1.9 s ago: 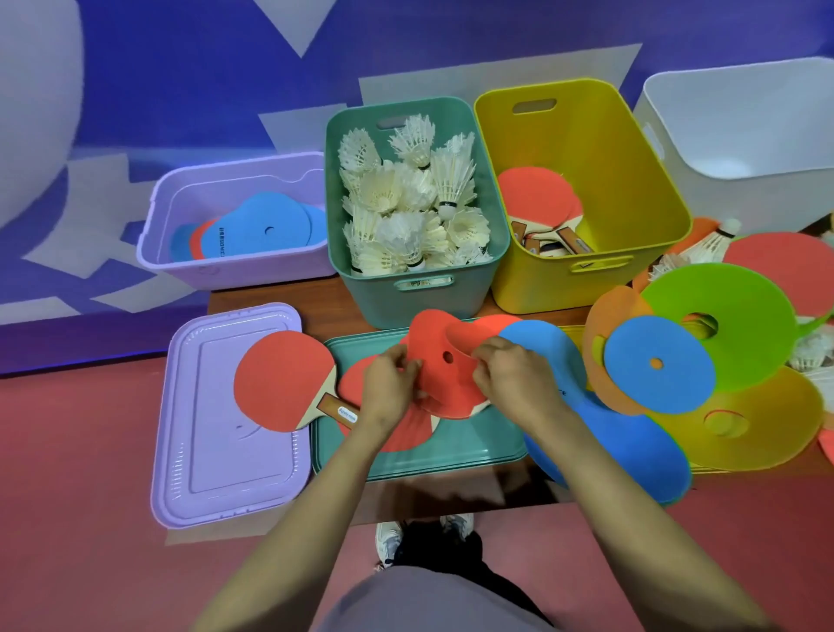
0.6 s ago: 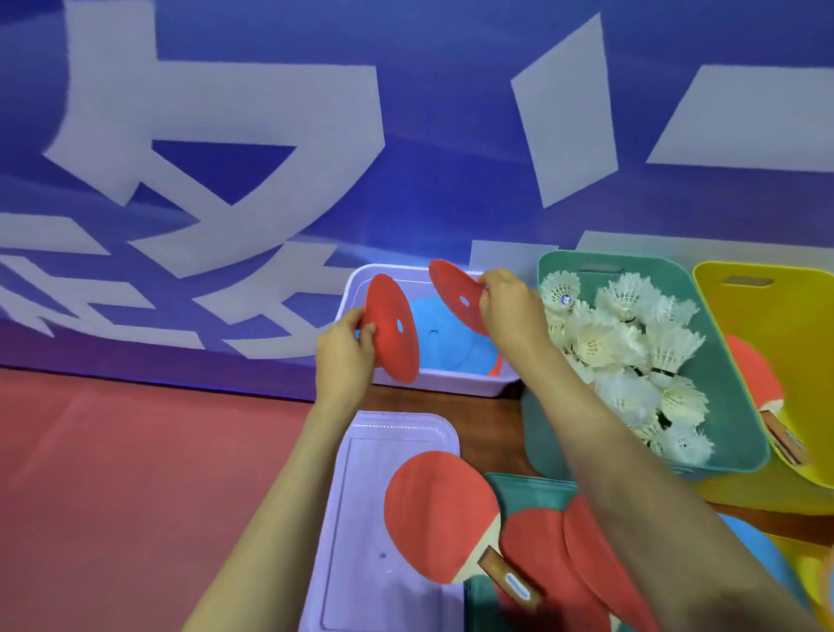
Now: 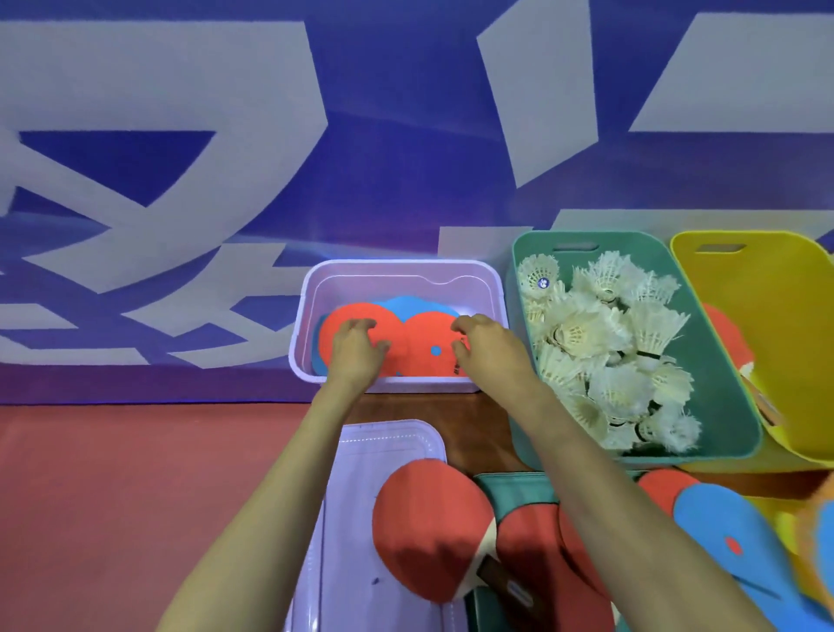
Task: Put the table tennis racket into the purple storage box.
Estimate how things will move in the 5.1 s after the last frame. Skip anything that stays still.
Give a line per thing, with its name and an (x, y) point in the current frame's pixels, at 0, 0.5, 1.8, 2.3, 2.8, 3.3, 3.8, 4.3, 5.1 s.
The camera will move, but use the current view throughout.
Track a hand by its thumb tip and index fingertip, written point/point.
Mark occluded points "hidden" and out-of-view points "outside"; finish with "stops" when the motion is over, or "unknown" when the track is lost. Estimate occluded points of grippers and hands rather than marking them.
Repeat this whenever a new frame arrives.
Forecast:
red table tennis racket: (439, 534) (439, 534) (457, 535) (507, 538) (526, 545) (495, 513) (719, 398) (755, 316) (755, 317)
red and black table tennis racket: (576, 547) (576, 547) (590, 503) (602, 507) (622, 529) (645, 503) outside (783, 311) (752, 357)
left hand: (383, 341)/(368, 321) (495, 449)/(499, 429) (560, 586)/(555, 594) (615, 622)/(600, 620) outside outside (828, 584)/(786, 524) outside/(808, 398) (833, 393)/(805, 380)
right hand: (454, 341)/(454, 322) (543, 445)/(528, 424) (654, 566)/(646, 544) (686, 560)/(677, 500) (715, 611)/(735, 559) outside/(812, 591) outside (829, 352)/outside (800, 324)/(794, 308)

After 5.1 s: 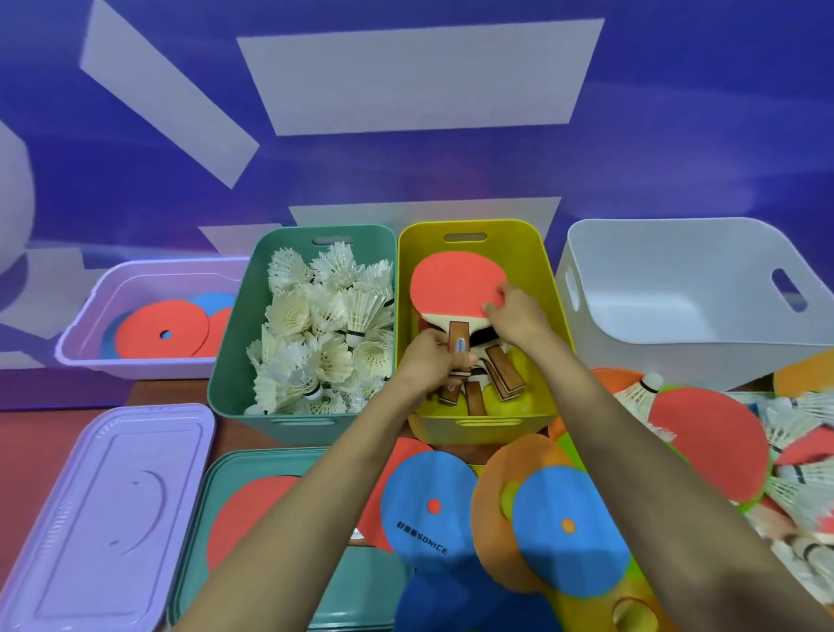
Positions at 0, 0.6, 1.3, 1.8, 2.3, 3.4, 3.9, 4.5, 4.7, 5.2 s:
red table tennis racket: (457, 296) (459, 311) (460, 318) stops
red and black table tennis racket: (485, 335) (496, 331) (508, 327) stops
flat red disc: (386, 489) (386, 489) (386, 489) (378, 480) (363, 490) (77, 393) (123, 314) (142, 301) (161, 301) (172, 328)
flat blue disc with lettering: (433, 507) (433, 507) (433, 507) (427, 499) (421, 491) (147, 382) (192, 306) (208, 338) (209, 339) (232, 330)
left hand: (477, 358)/(459, 347) (452, 341)/(440, 315) (384, 538)/(381, 505) (378, 514)/(347, 487) (340, 514)/(346, 487) outside/(2, 384) (60, 317)/(67, 306) (75, 304)/(88, 271) (87, 300)/(88, 270) (131, 365)/(156, 352)
right hand: (488, 299)/(501, 286) (479, 330)/(480, 305) (450, 536)/(463, 485) (401, 552)/(418, 509) (418, 537)/(396, 516) (115, 380)/(110, 365) (175, 311)/(179, 304) (177, 330)/(186, 322) (172, 322)/(179, 308) (169, 351)/(178, 323)

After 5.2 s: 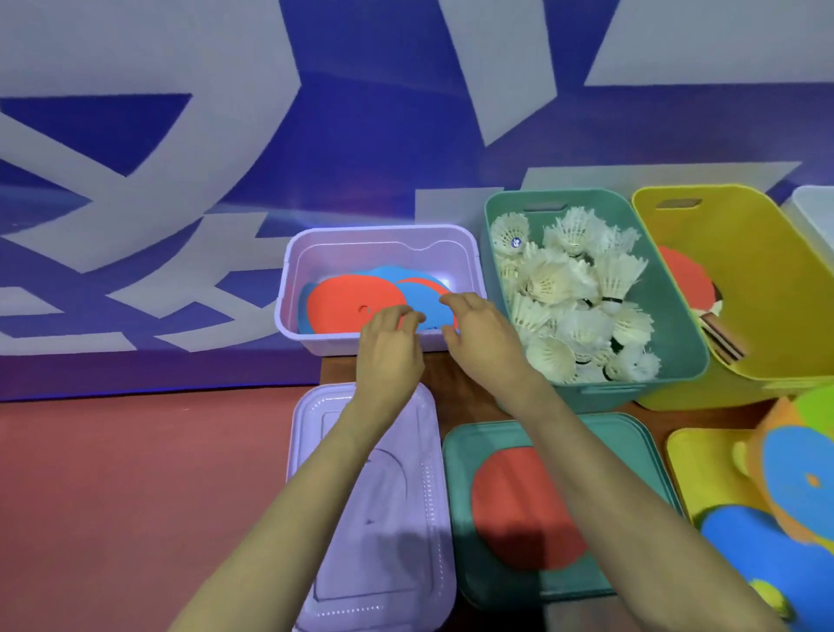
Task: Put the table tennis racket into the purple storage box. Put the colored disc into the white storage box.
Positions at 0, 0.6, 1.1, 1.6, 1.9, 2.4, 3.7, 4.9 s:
blue saucer cone: (769, 567) (769, 567) (769, 567) (747, 551) (737, 499) (724, 497) (673, 435) outside
orange saucer cone: (769, 437) (769, 437) (769, 437) (769, 437) (769, 443) (762, 488) (804, 451) outside
left hand: (408, 339)/(418, 324) (639, 538)/(633, 508) (737, 570)/(699, 524) (715, 514)/(712, 513) (726, 504)/(724, 494) (775, 490)/(763, 529) (654, 477)/(662, 470) outside
right hand: (449, 323)/(445, 293) (713, 529)/(698, 498) (829, 554)/(827, 517) (776, 531)/(780, 486) (820, 519)/(783, 489) (803, 555)/(780, 536) outside/(831, 475) outside

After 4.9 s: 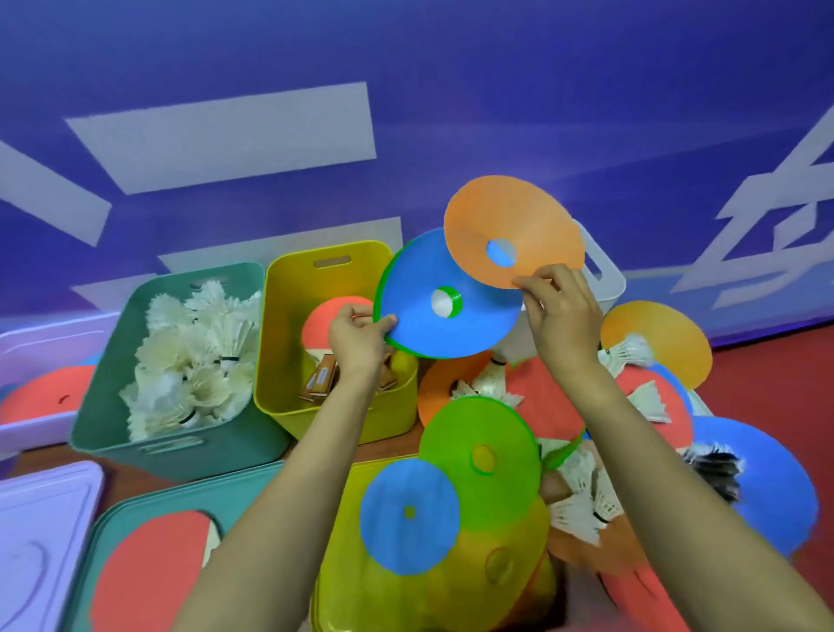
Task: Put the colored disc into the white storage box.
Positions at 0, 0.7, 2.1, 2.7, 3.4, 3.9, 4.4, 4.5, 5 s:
blue saucer cone: (446, 298) (477, 279) stops
orange saucer cone: (511, 235) (527, 254) (502, 294) stops
plain flat blue disc: (409, 513) (409, 513) (409, 513) (412, 508) (415, 509) (323, 471) (48, 455) (14, 440) (46, 370)
left hand: (395, 319)/(376, 315) (450, 235)/(444, 247) (463, 322)/(463, 311) (385, 526)/(363, 494) (384, 503)/(380, 501) (283, 483)/(285, 475) (2, 482)/outside outside (18, 395)/(11, 375)
right hand: (532, 288)/(520, 279) (547, 258)/(538, 257) (499, 321)/(491, 306) (446, 510)/(461, 483) (447, 501)/(455, 472) (358, 449)/(353, 441) (71, 431)/(84, 420) (40, 414)/(50, 403) (68, 342)/(73, 327)

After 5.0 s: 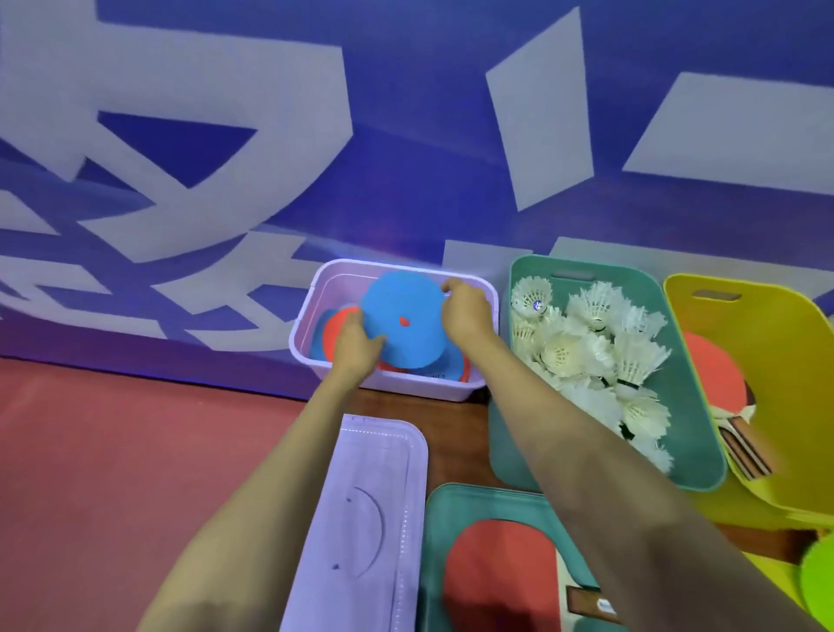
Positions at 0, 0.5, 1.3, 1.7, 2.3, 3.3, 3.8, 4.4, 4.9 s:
plain flat blue disc: (405, 321) (414, 343) stops
translucent yellow-green saucer cone: (820, 580) (820, 580) (820, 580) outside outside outside outside outside outside
left hand: (382, 340)/(368, 313) (439, 367)/(436, 340) outside outside/(811, 592) outside outside outside outside outside
right hand: (455, 306)/(448, 287) (501, 359)/(499, 327) outside outside outside outside outside outside outside

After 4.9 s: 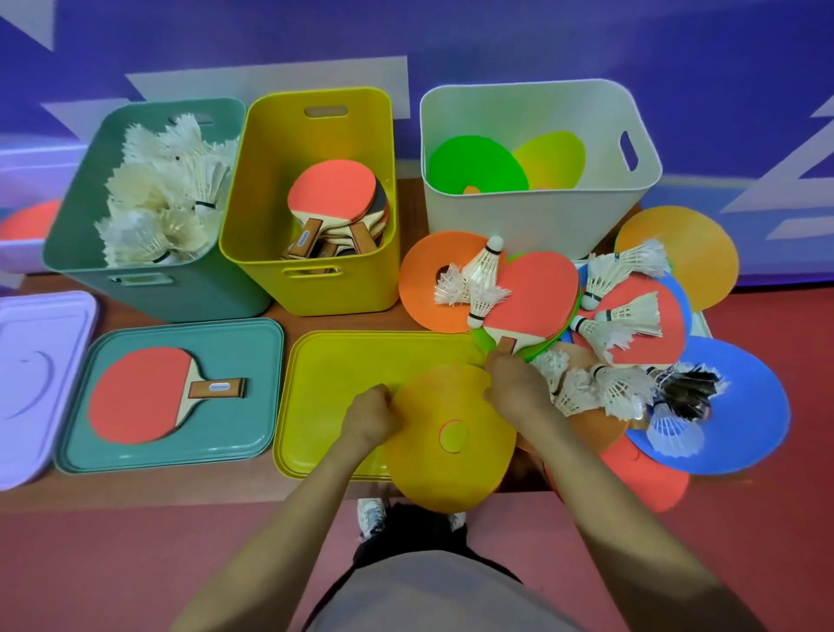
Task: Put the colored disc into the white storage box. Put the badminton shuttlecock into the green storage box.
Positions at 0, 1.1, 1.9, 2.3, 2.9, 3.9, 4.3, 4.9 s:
red saucer cone: hidden (412, 275) (447, 130) (491, 172) (482, 171) stops
translucent yellow saucer cone: (451, 437) (492, 208) (530, 163) (553, 151) (538, 157) stops
white feather shuttlecock: (526, 407) (526, 407) (526, 407) (526, 407) (526, 407) (516, 399) (467, 322) (402, 295)
white feather shuttlecock: (483, 304) (483, 304) (483, 304) (483, 304) (483, 304) (483, 304) (491, 302) (464, 296)
left hand: (404, 425)/(393, 406) (356, 273)/(361, 245) (395, 136)/(393, 116) (467, 119)/(427, 94) (462, 274)/(469, 250) (508, 413)/(516, 385) (456, 340)/(450, 326) (399, 316)/(389, 301)
right hand: (495, 385)/(494, 369) (575, 177)/(570, 176) (565, 150)/(588, 129) (555, 167)/(563, 151) (567, 243)/(566, 221) (530, 402)/(523, 381) (505, 309)/(503, 282) (468, 284)/(473, 275)

